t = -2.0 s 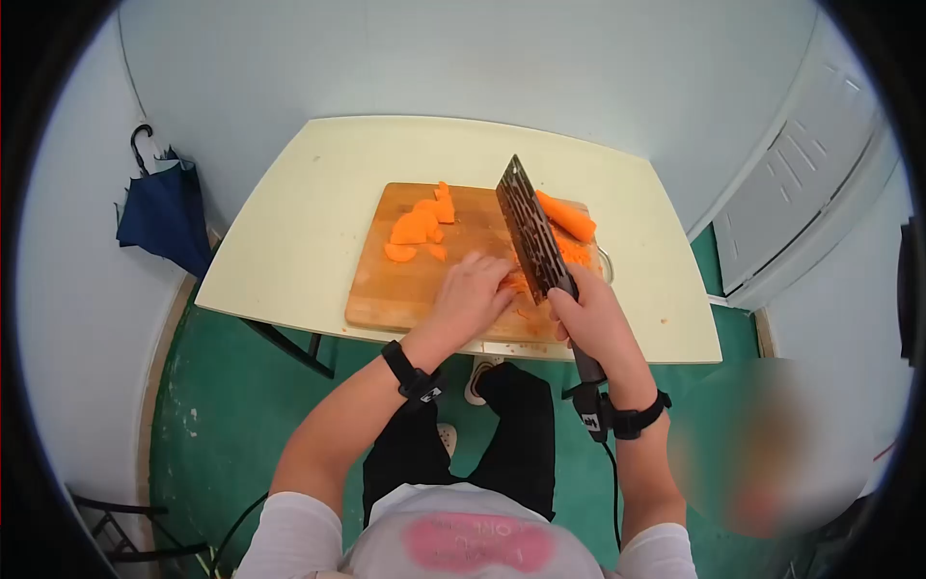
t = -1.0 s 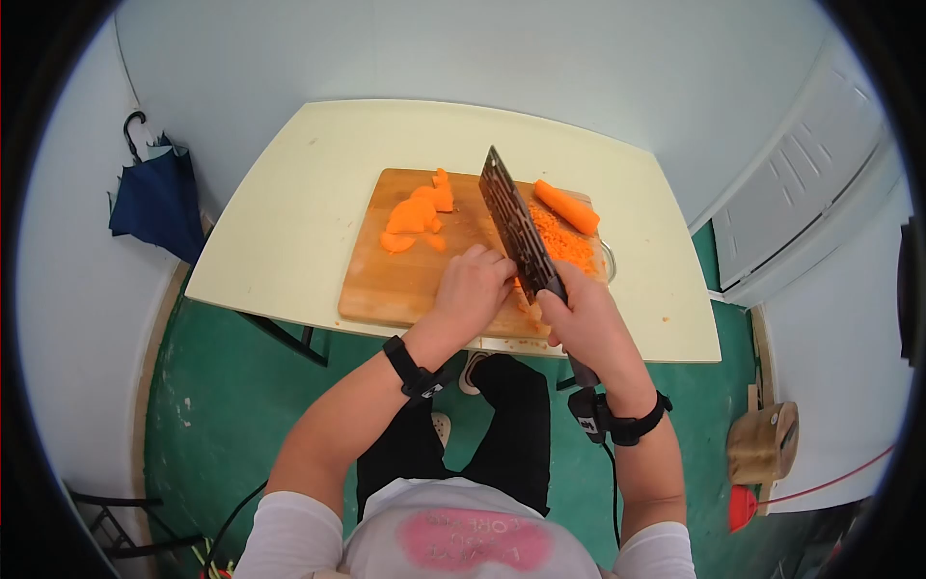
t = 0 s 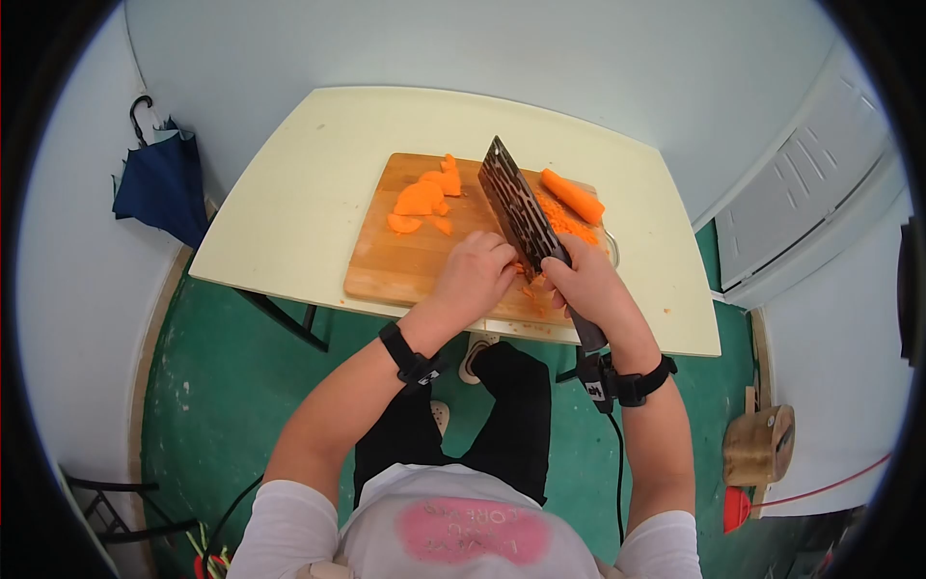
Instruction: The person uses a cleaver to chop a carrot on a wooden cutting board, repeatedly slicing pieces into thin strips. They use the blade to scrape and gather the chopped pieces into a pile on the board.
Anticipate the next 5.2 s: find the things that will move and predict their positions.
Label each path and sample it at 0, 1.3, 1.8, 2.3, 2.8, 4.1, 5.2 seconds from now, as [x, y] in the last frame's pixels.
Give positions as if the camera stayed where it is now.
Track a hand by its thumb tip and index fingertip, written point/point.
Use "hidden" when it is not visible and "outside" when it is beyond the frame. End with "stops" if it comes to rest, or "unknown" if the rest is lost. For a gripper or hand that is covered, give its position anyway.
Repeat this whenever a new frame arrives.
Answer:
left hand: [512, 270]/[511, 262] [509, 272]/[510, 264] [503, 272]/[507, 263] [505, 272]/[503, 264] [502, 263]/[502, 254] [498, 271]/[497, 264] [491, 273]/[491, 264]
right hand: [550, 264]/[546, 264] [544, 282]/[545, 270] [548, 274]/[546, 267] [544, 271]/[544, 265] [545, 269]/[543, 270] [541, 276]/[541, 277] [509, 274]/[514, 270]

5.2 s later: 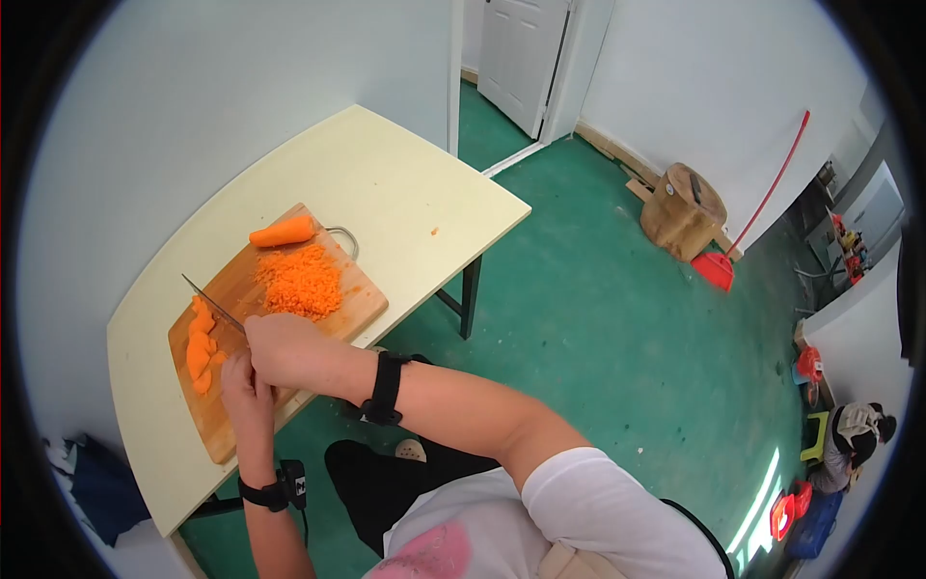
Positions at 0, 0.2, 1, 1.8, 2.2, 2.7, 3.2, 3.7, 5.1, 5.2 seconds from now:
black patterned cleaver: [227, 316] [234, 317] [223, 335] [234, 286] [246, 273] [267, 273] [261, 279] [238, 316] [216, 343] [215, 340]
bunch of thin-cut carrot strips: hidden hidden hidden [258, 354] [262, 351] [269, 342] [262, 353] [258, 361] [263, 374] [261, 373]
left hand: [262, 365]/[257, 359] [264, 366]/[258, 360] [261, 366]/[253, 363] [234, 355]/[231, 353] [239, 352]/[235, 348] [251, 330]/[248, 328] [236, 372]/[234, 374] [264, 371]/[245, 357] [255, 375]/[246, 372] [255, 375]/[247, 371]
right hand: [260, 362]/[265, 350] [261, 349]/[267, 343] [252, 357]/[263, 349] [274, 317]/[279, 311] [288, 312]/[286, 301] [309, 313]/[313, 309] [308, 319]/[314, 317] [287, 346]/[292, 341] [251, 369]/[263, 362] [248, 367]/[259, 360]

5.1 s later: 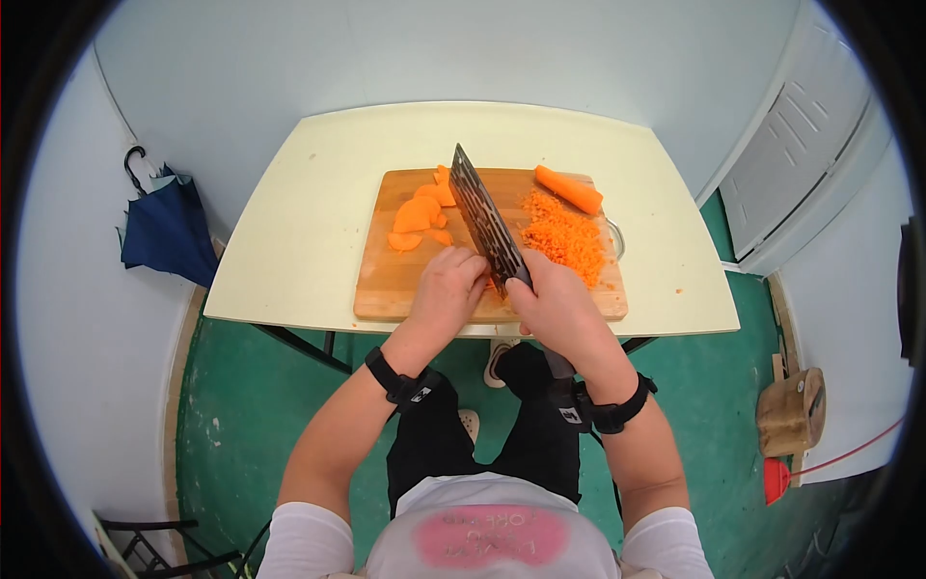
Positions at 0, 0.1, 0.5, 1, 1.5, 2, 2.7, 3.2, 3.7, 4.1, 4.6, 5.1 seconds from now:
black patterned cleaver: [491, 230] [486, 226] [497, 220] [474, 217] [478, 228] [471, 214] [445, 209] [445, 232] [437, 237] [436, 232] [427, 230] [430, 225]
bunch of thin-cut carrot strips: [492, 285] [490, 283] [492, 281] [493, 284] [486, 286] [481, 283] [478, 283] [470, 286] [460, 289] [453, 291] stops
left hand: [483, 280]/[481, 272] [482, 279]/[482, 272] [478, 281]/[477, 274] [477, 284]/[477, 276] [475, 282]/[473, 273] [470, 285]/[464, 275] [471, 287]/[468, 277] [467, 291]/[464, 284] [459, 293]/[459, 283] [448, 299]/[444, 288] stops
right hand: [512, 279]/[518, 281] [504, 274]/[511, 275] [521, 272]/[525, 275] [498, 260]/[503, 263] [506, 282]/[513, 278] [496, 263]/[499, 260] [474, 248]/[481, 246] [479, 273]/[487, 271] [477, 278]/[484, 275] [476, 270]/[476, 267] [465, 272]/[469, 272] [465, 265]/[471, 266]

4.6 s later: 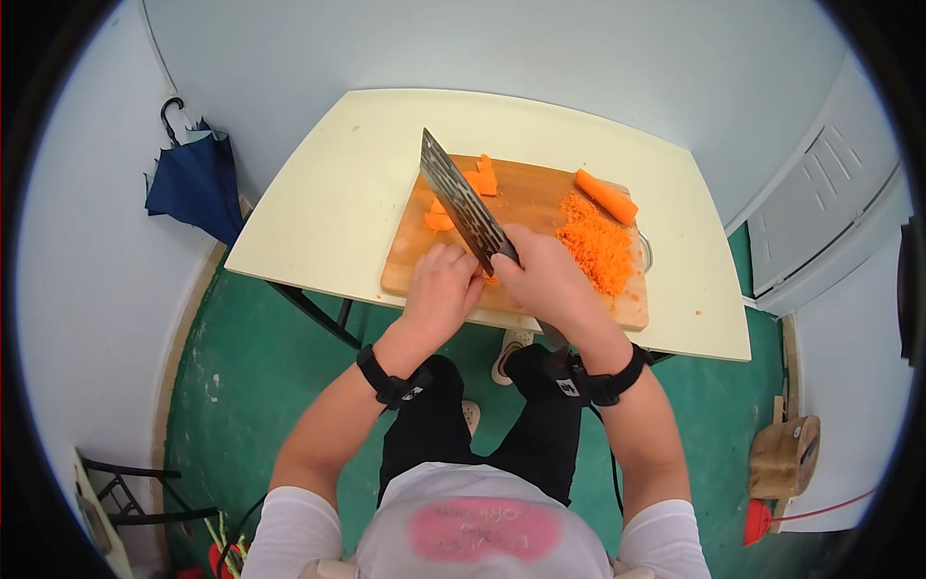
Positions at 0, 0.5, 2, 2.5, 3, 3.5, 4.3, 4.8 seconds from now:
black patterned cleaver: [469, 213] [472, 208] [456, 208] [455, 212] [448, 222] [542, 191] [578, 228] [580, 231]
bunch of thin-cut carrot strips: [488, 279] [486, 279] hidden hidden hidden [528, 265] [523, 256] [532, 268]
left hand: [478, 279]/[471, 274] [473, 281]/[469, 276] [470, 282]/[471, 274] [470, 284]/[470, 276] [458, 283]/[454, 279] [461, 289]/[460, 285] [495, 254]/[520, 235] [512, 272]/[507, 266]
right hand: [501, 259]/[504, 260] [501, 253]/[506, 255] [488, 256]/[492, 253] [486, 257]/[488, 254] [477, 268]/[483, 268] [567, 250]/[560, 247] [597, 279]/[591, 280] [599, 285]/[592, 287]

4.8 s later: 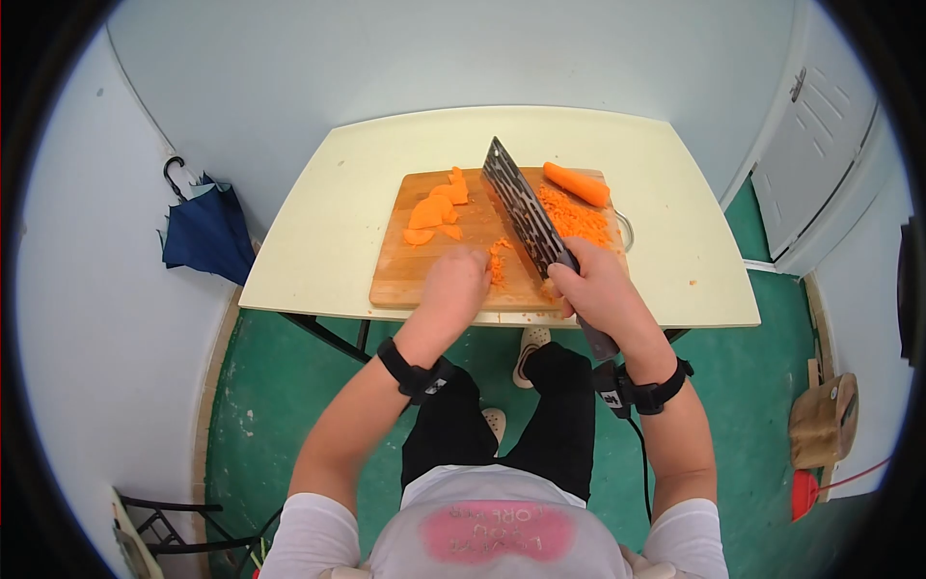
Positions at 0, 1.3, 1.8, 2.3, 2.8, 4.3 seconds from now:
black patterned cleaver: [530, 220] [455, 217] [451, 222] [450, 224] [488, 218] [520, 211]
bunch of thin-cut carrot strips: [496, 263] [480, 276] [475, 277] [493, 277] [513, 276] [500, 250]
left hand: [485, 272]/[481, 267] [474, 279]/[470, 277] [474, 281]/[466, 279] [454, 278]/[454, 275] [446, 279]/[448, 276] [491, 254]/[491, 241]
right hand: [557, 268]/[554, 271] [490, 253]/[494, 252] [485, 259]/[488, 258] [485, 255]/[485, 251] [519, 252]/[515, 258] [548, 255]/[547, 260]

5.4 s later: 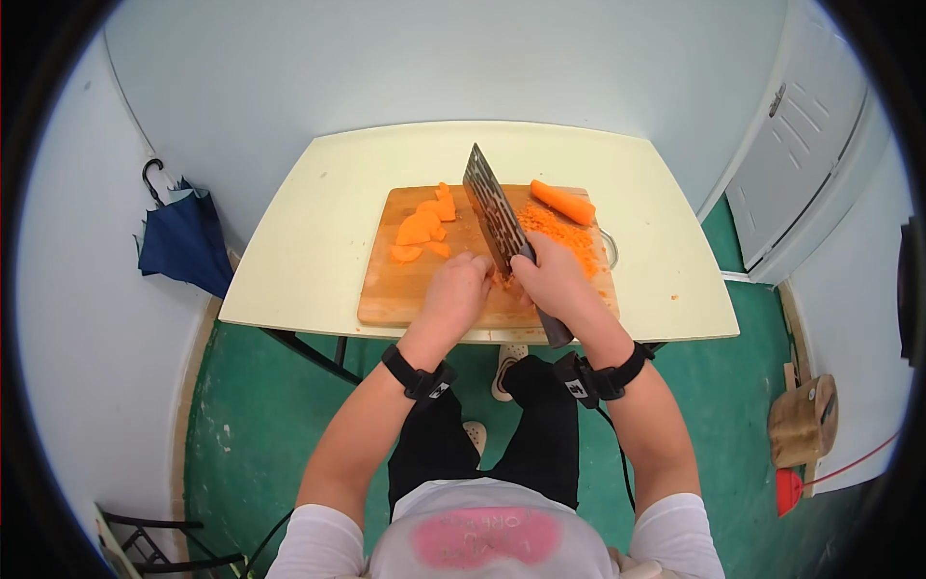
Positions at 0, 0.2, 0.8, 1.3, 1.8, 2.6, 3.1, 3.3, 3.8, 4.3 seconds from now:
black patterned cleaver: [499, 221] [491, 226] [515, 226] [505, 248] [536, 241] stops
bunch of thin-cut carrot strips: [499, 281] [500, 287] [519, 280] hidden hidden hidden hidden hidden hidden hidden
small stack of carrot slices: [412, 236] [412, 236] [412, 236] [412, 236] [412, 236] [409, 233] [417, 230] [417, 226] [416, 227] [445, 266]
left hand: [487, 279]/[485, 273] [484, 280]/[486, 273] [445, 279]/[447, 275] [446, 277]/[448, 272] [396, 263]/[401, 256] [406, 261]/[405, 253] [405, 238]/[403, 240] [402, 238]/[406, 227] [408, 238]/[407, 224] [438, 280]/[440, 273]
right hand: [517, 259]/[517, 262] [511, 263]/[513, 267] [526, 254]/[522, 257] [513, 287]/[505, 281] [545, 279]/[538, 277] stops

